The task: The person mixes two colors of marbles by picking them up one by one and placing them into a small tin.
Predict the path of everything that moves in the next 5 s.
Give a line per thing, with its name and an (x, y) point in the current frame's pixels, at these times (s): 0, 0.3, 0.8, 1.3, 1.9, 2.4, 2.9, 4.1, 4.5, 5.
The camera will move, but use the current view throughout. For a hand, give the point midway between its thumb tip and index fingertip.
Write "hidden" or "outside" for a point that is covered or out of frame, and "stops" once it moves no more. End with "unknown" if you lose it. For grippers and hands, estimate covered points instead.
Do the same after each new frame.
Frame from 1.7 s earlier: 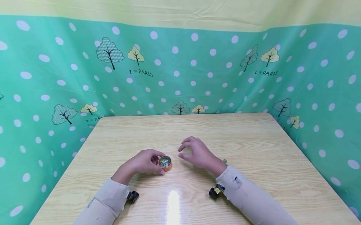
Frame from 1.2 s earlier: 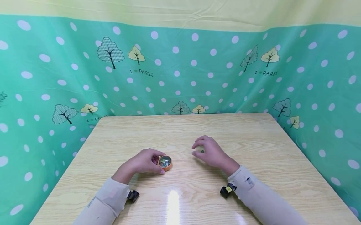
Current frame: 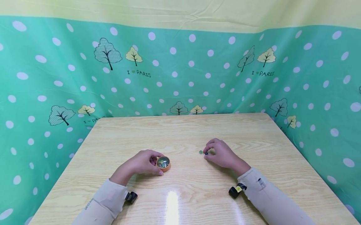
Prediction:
right hand: (202, 156) (203, 156) (202, 155) (199, 152) (191, 150) (184, 149) (176, 148) (162, 158) (160, 160) (160, 160)

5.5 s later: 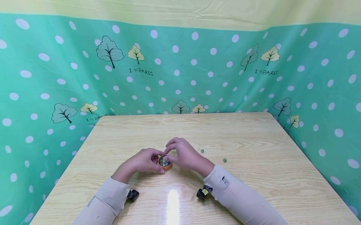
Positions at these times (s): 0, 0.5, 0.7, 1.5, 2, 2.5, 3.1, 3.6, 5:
right hand: (162, 158) (164, 158) (166, 158) (175, 156) (185, 154) (195, 151) (198, 153) (199, 153) (202, 147)

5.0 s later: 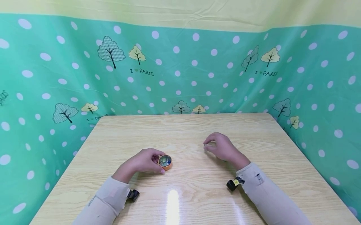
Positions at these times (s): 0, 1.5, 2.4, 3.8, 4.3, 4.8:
green glass marble: (205, 145) (182, 145) (169, 153) hidden hidden hidden
right hand: (202, 147) (179, 148) (166, 155) (163, 158) (169, 157) (180, 157)

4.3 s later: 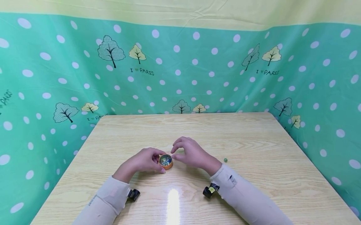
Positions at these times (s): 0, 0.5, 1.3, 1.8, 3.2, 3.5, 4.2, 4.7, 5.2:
green glass marble: (226, 160) (226, 160) hidden hidden (225, 158) (223, 156) (209, 153) (196, 151) (185, 150)
right hand: (170, 157) (180, 157) (200, 156) (214, 157) (223, 160) (221, 158) (207, 156) (194, 155) (183, 154)

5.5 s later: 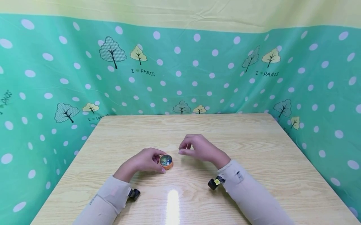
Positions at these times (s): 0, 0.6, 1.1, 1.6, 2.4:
green glass marble: (180, 150) (173, 152) (169, 154) hidden hidden
right hand: (177, 153) (170, 155) (166, 157) stops

